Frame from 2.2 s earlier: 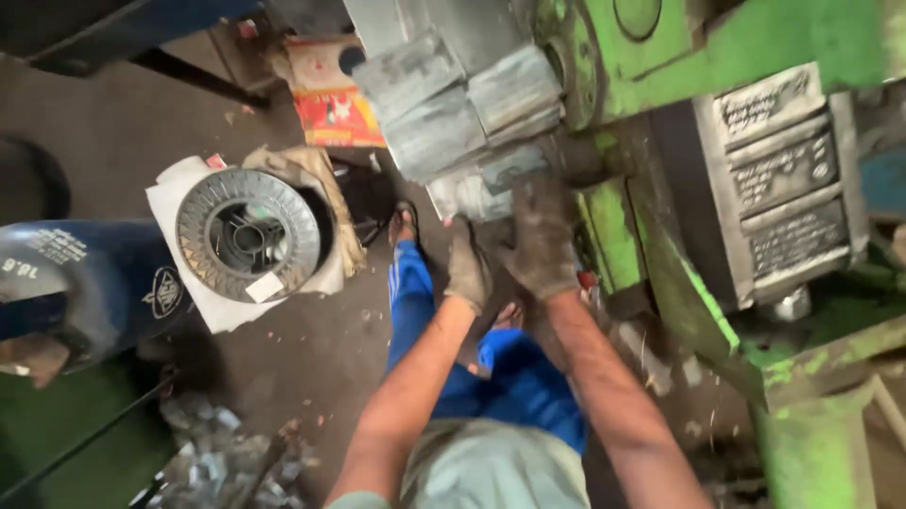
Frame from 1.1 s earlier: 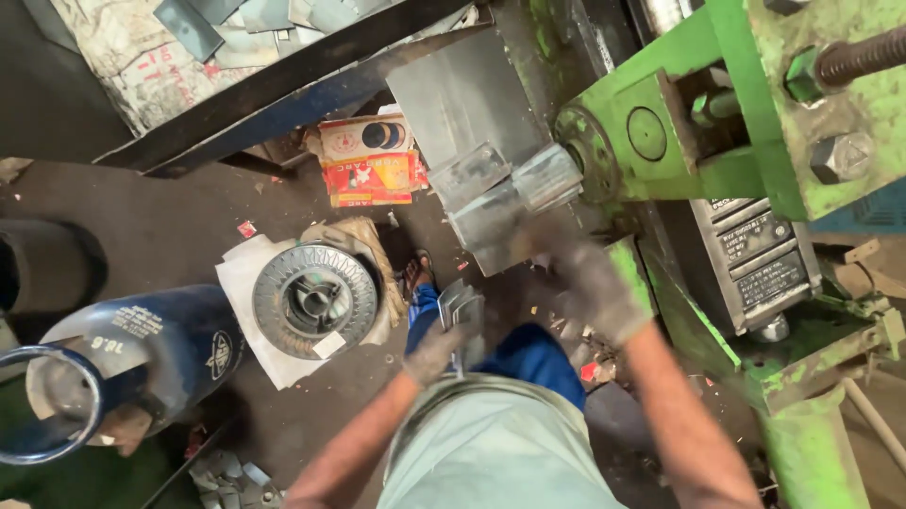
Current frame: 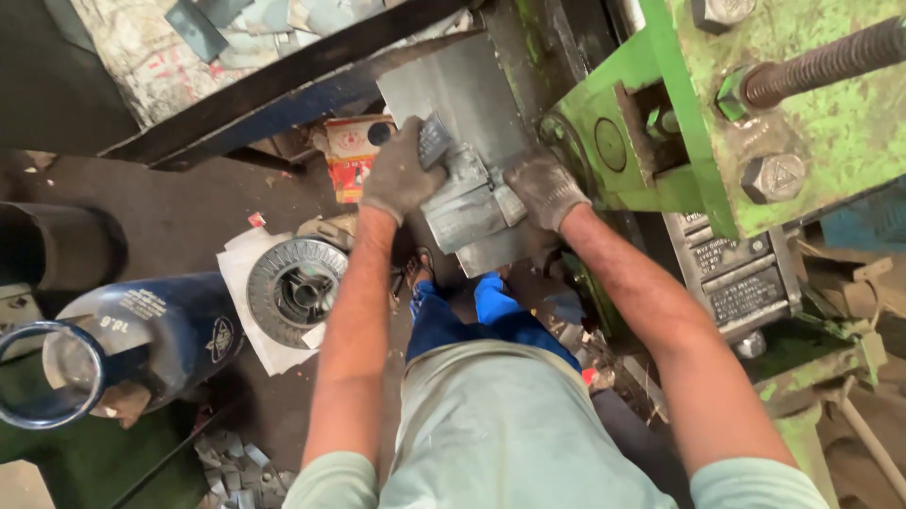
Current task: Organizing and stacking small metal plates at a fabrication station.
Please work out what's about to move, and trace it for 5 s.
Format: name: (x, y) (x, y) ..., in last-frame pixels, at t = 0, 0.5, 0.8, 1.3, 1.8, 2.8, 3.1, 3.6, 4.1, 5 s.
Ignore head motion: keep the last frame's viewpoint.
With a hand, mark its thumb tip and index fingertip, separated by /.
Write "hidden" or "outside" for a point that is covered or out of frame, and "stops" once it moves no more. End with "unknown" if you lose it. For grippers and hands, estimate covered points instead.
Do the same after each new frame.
stack of small grey metal plates: (433, 141) (430, 149) (368, 190) (405, 276) (382, 293) (323, 326) (259, 461) outside outside outside
stack of small grey metal plates: (511, 201) (517, 208) (515, 202) (529, 185) (448, 264) hidden hidden hidden hidden hidden
left hand: (444, 165)/(423, 127) (436, 177)/(421, 132) (392, 206)/(363, 170) (399, 272)/(413, 259) (344, 276)/(380, 252) (323, 332)/(314, 309) (244, 494)/(238, 435) outside outside outside
right hand: (534, 197)/(518, 180) (534, 218)/(511, 189) (531, 209)/(512, 179) (515, 229)/(520, 169) (443, 241)/(389, 245) (329, 344)/(305, 320) (277, 489)/(227, 438) outside outside outside

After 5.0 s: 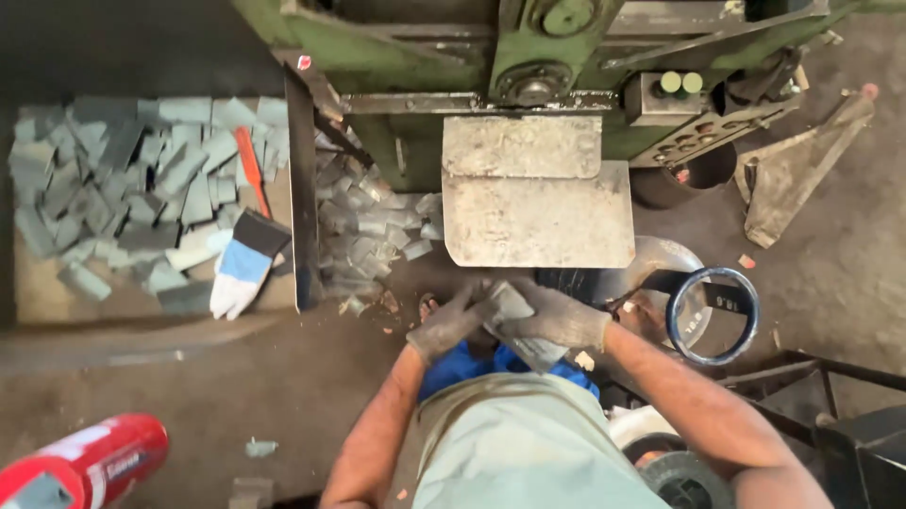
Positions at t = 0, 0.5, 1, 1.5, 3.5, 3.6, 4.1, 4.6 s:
stack of small grey metal plates: (520, 322) (461, 283) (485, 238) (490, 129) hidden hidden hidden hidden
left hand: (493, 306)/(489, 287) (451, 296)/(462, 272) (465, 225)/(464, 222) (477, 118)/(455, 119) unknown
right hand: (501, 325)/(504, 281) (457, 275)/(477, 249) (508, 215)/(507, 222) (506, 121)/(515, 130) outside outside outside outside

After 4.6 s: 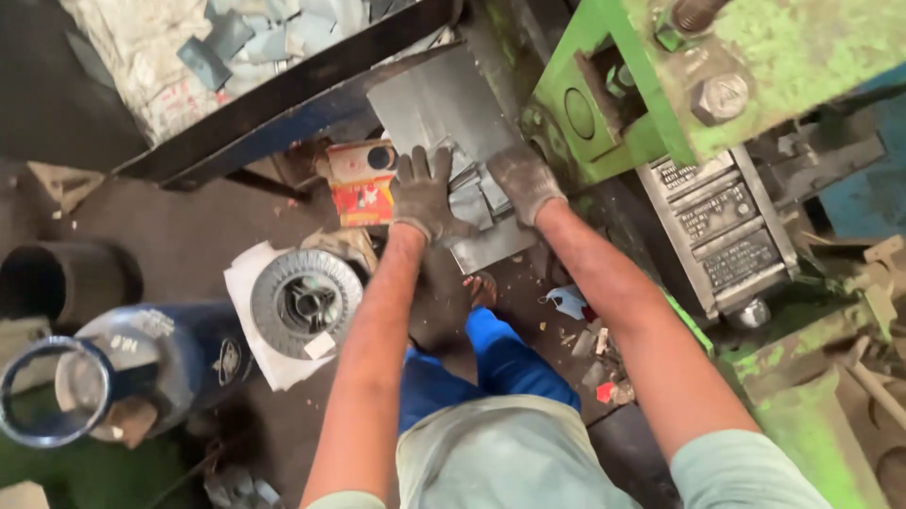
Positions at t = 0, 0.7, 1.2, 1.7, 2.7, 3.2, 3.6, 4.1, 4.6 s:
stack of small grey metal plates: (495, 185) (497, 201) (497, 202) (498, 201) (545, 279) (550, 303) (538, 305) (326, 418) outside
left hand: (474, 241)/(442, 150) (475, 240)/(442, 149) (476, 200)/(441, 149) (478, 203)/(443, 149) (454, 168)/(442, 150) (466, 204)/(438, 160) (467, 314)/(456, 282) (340, 416)/(327, 371) outside
right hand: (515, 196)/(497, 172) (517, 207)/(505, 187) (519, 209)/(506, 190) (520, 207)/(508, 187) (551, 274)/(539, 275) (556, 296)/(545, 303) (545, 301)/(530, 300) (348, 469)/(300, 396) outside

